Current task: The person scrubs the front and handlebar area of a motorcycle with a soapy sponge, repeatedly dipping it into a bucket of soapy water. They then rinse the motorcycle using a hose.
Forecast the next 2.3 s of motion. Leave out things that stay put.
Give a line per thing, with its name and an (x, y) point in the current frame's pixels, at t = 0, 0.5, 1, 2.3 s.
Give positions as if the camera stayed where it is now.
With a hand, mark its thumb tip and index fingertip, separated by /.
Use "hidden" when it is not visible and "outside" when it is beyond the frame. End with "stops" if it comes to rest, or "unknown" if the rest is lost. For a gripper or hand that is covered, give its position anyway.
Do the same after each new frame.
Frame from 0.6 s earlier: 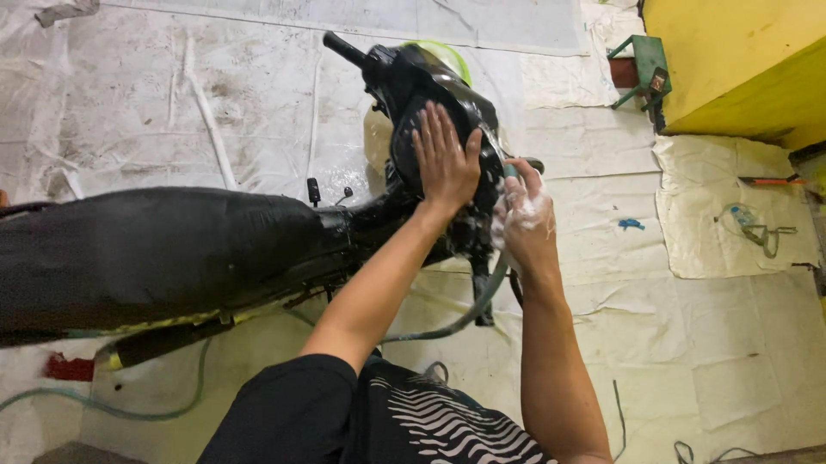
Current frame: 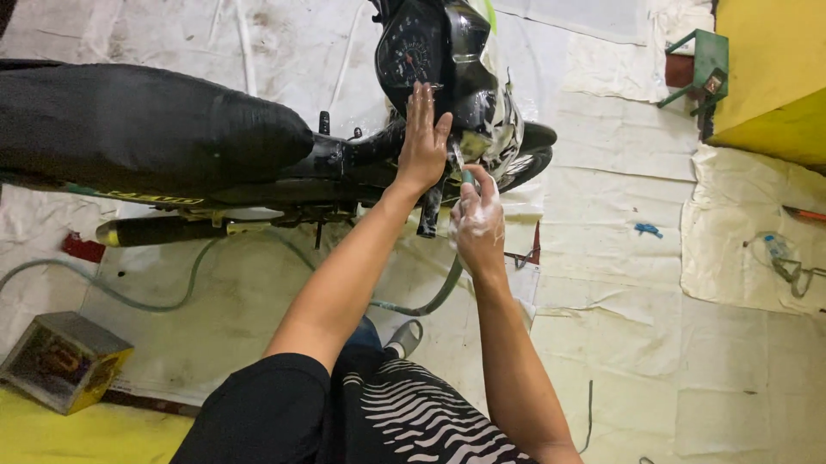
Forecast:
green garden hose: (452, 278) (435, 300) (431, 318) (502, 330)
left hand: (447, 114)/(427, 84) (394, 99)/(402, 113) (416, 175)/(417, 182) (489, 141)/(455, 105)
right hand: (466, 184)/(463, 164) (443, 201)/(435, 185) (432, 232)/(434, 210) (524, 231)/(515, 211)

